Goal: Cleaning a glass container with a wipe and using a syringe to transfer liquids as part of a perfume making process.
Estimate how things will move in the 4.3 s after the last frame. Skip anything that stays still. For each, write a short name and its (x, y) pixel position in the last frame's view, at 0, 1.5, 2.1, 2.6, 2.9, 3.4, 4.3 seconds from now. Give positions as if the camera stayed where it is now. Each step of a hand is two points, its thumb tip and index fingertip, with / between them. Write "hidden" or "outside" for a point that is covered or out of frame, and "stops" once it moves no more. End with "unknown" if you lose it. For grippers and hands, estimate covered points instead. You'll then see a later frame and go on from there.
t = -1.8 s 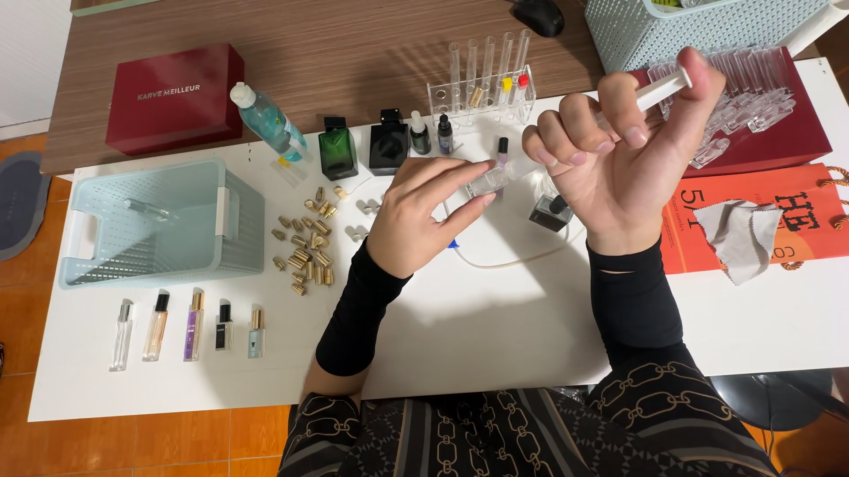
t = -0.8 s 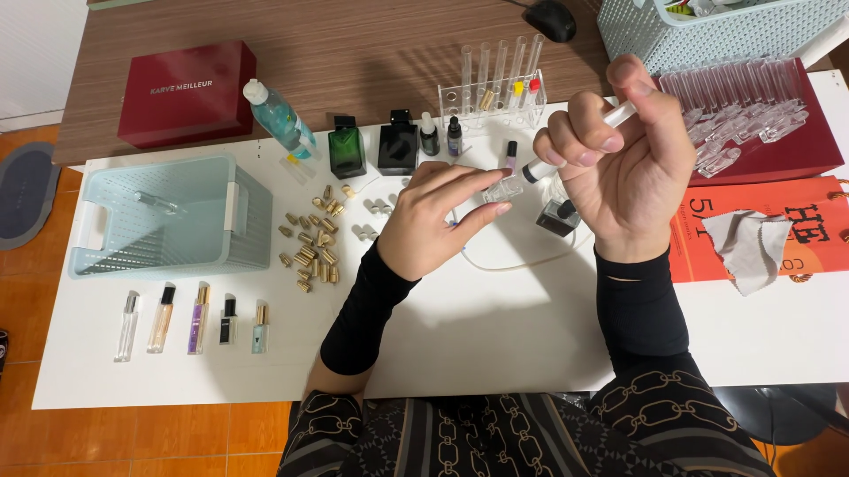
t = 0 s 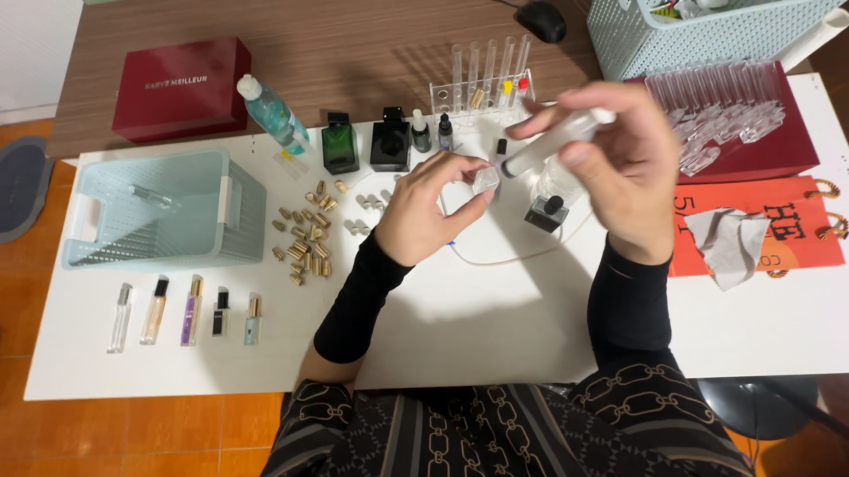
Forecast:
plastic syringe: (554, 140) (674, 129) (600, 141) (513, 175) (498, 178) (497, 179) (528, 178)
small clear glass vial: (483, 182) (469, 236) stops
clear tube with blue connector: (451, 242) (444, 230) (403, 244) (365, 246) (355, 254) (389, 180) (361, 225)
left hand: (490, 198)/(485, 168) (455, 180)/(454, 169) (426, 184)/(426, 177) (402, 170)/(397, 159) (405, 177)/(404, 161) (408, 179)/(408, 164) (427, 177)/(425, 161)
right hand: (565, 150)/(567, 104) (727, 118)/(722, 76) (611, 156)/(667, 145) (497, 186)/(501, 150) (478, 189)/(484, 157) (478, 189)/(483, 160) (507, 185)/(515, 157)

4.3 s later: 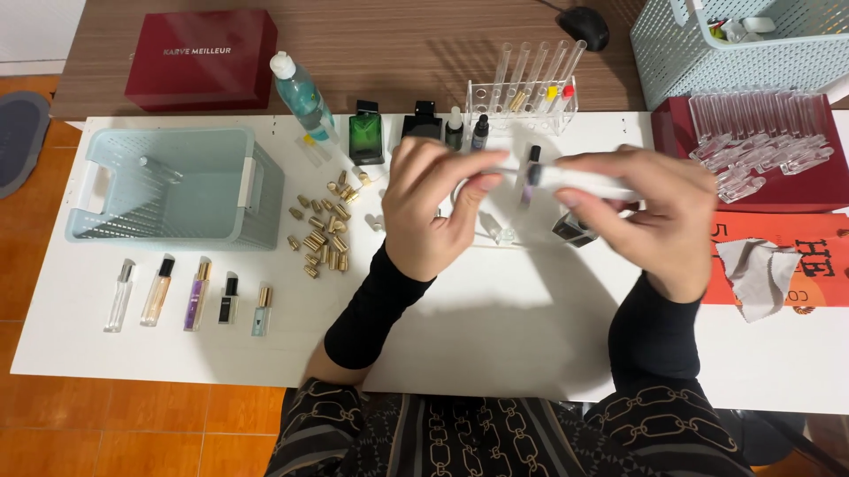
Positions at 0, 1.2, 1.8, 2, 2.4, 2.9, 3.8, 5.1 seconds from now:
plastic syringe: (586, 183) (817, 134) (556, 192) (539, 180) (506, 179) (502, 194) (529, 192) (707, 156)
clear tube with blue connector: (439, 212) (519, 179) (422, 191) (406, 189) (437, 141) (431, 139) (426, 134) (516, 273)
left hand: (487, 171)/(492, 155) (516, 194)/(534, 131) (531, 179)/(578, 169) (507, 166)/(550, 174) (471, 132)/(511, 163) (462, 126)/(502, 159) (482, 128)/(532, 151) (544, 197)/(551, 184)
right hand: (564, 188)/(575, 161) (813, 151)/(804, 124) (566, 209)/(593, 181) (555, 201)/(573, 192) (516, 227)/(524, 233) (515, 260)/(524, 271) (542, 274)/(560, 271) (717, 164)/(686, 168)

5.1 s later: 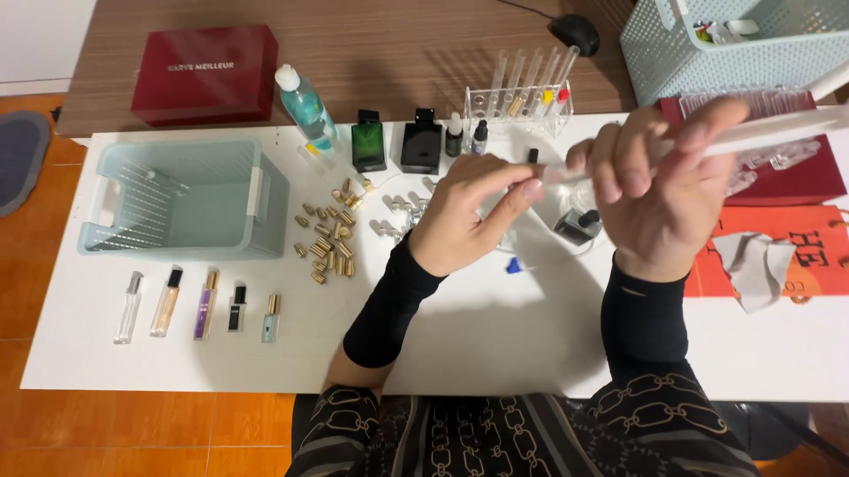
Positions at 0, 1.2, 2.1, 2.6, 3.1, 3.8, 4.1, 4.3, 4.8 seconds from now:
plastic syringe: (690, 146) (659, 132) (650, 156) (655, 168) (660, 172) (712, 147) (677, 139) (548, 183) (527, 204)
clear tube with blue connector: (513, 266) (514, 257) (518, 274) (520, 287) (516, 297) (507, 297) (502, 229) (504, 233) (497, 194)
long thin whitish tube: (603, 243) (603, 243) (603, 243) (603, 243) (603, 243) (603, 243) (603, 243) (592, 239) (567, 232)
left hand: (539, 192)/(545, 179) (547, 180)/(551, 186) (554, 196)/(556, 207) (554, 208)/(557, 228) (556, 211)/(557, 239) (538, 200)/(546, 221) (474, 143)/(492, 158) (423, 125)/(446, 137) (350, 109)/(391, 79)
right hand: (699, 153)/(671, 158) (781, 94)/(689, 155) (766, 111)/(687, 161) (778, 122)/(687, 171) (787, 127)/(698, 179) (826, 114)/(748, 167) (670, 163)/(641, 156) (505, 229)/(502, 174) (511, 221)/(493, 192)

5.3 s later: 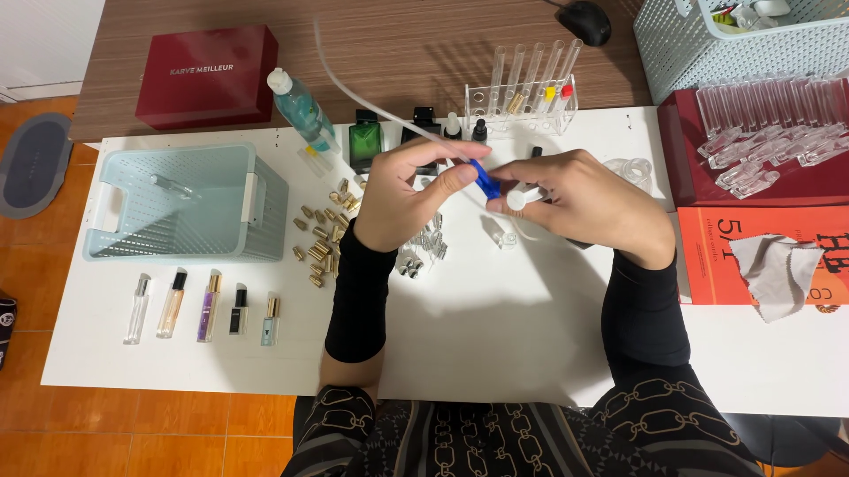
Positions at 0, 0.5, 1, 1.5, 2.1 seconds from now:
clear tube with blue connector: (484, 180) (470, 171) (469, 170) (473, 172) (476, 179)
left hand: (474, 174)/(481, 156) (458, 157)/(465, 132) (456, 155)/(463, 133) (463, 162)/(467, 147) (480, 188)/(478, 169)
right hand: (498, 213)/(490, 181) (497, 212)/(494, 194) (492, 211)/(493, 195) (483, 197)/(484, 170) (481, 190)/(494, 182)

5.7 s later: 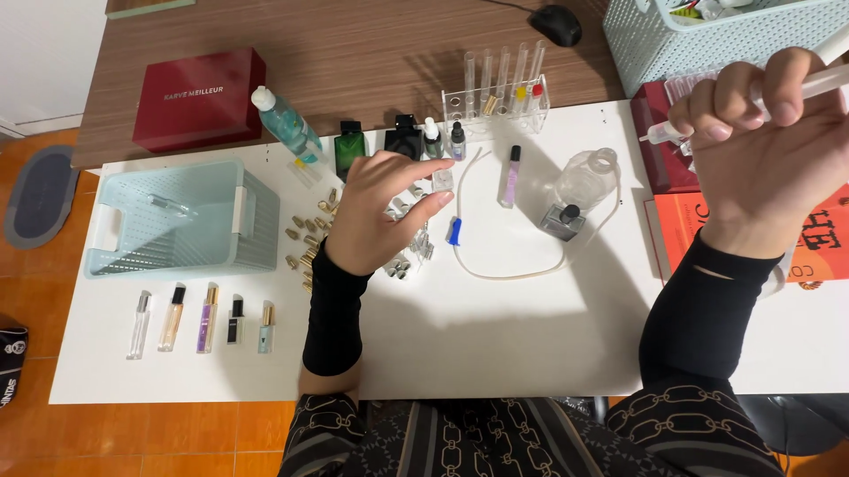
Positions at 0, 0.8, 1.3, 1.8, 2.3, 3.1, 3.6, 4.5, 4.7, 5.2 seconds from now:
plastic syringe: (749, 106) (693, 93) (692, 92) (677, 101) (708, 97) (658, 131) (646, 130) (587, 126) (582, 131) (574, 128)
small clear glass vial: (442, 182) (433, 179) (436, 174) (436, 178) (455, 190) (479, 203) (485, 205) (492, 201) stops
left hand: (448, 200)/(446, 166) (443, 195)/(434, 167) (445, 192)/(436, 165) (446, 198)/(436, 170) (464, 210)/(456, 182) (487, 226)/(478, 195) (492, 229)/(484, 197) (499, 224)/(494, 192) stops
right hand: outside (782, 42)/(729, 114) (765, 39)/(722, 110) (733, 54)/(720, 109) (731, 102)/(735, 93) (659, 133)/(738, 65) (640, 135)/(718, 60) (573, 130)/(645, 69) (569, 129)/(637, 78) (562, 123)/(629, 80)

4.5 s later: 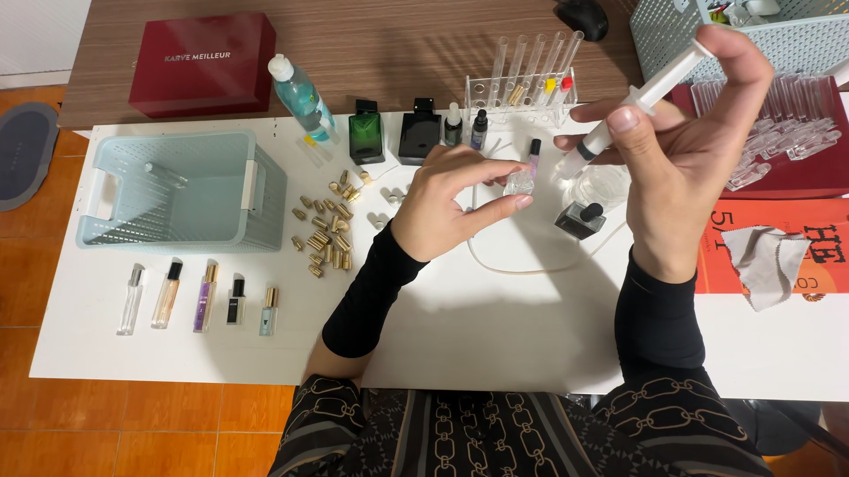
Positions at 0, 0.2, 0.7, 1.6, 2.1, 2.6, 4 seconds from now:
plastic syringe: (630, 110) (624, 114) (614, 111) (610, 111) (591, 122) (581, 132) (713, 107)
small clear glass vial: (519, 183) (520, 183) (521, 183) (523, 187) (522, 188) (520, 187) (507, 216)
left hand: (523, 207)/(520, 174) (523, 206)/(520, 175) (523, 207)/(521, 175) (525, 209)/(523, 177) (524, 211)/(519, 180) (524, 210)/(516, 178) (509, 230)/(511, 206)
right hand: (617, 112)/(700, 53) (613, 111)/(689, 62) (605, 104)/(679, 65) (605, 104)/(678, 63) (588, 112)/(659, 73) (588, 116)/(644, 90) (740, 87)/(785, 64)

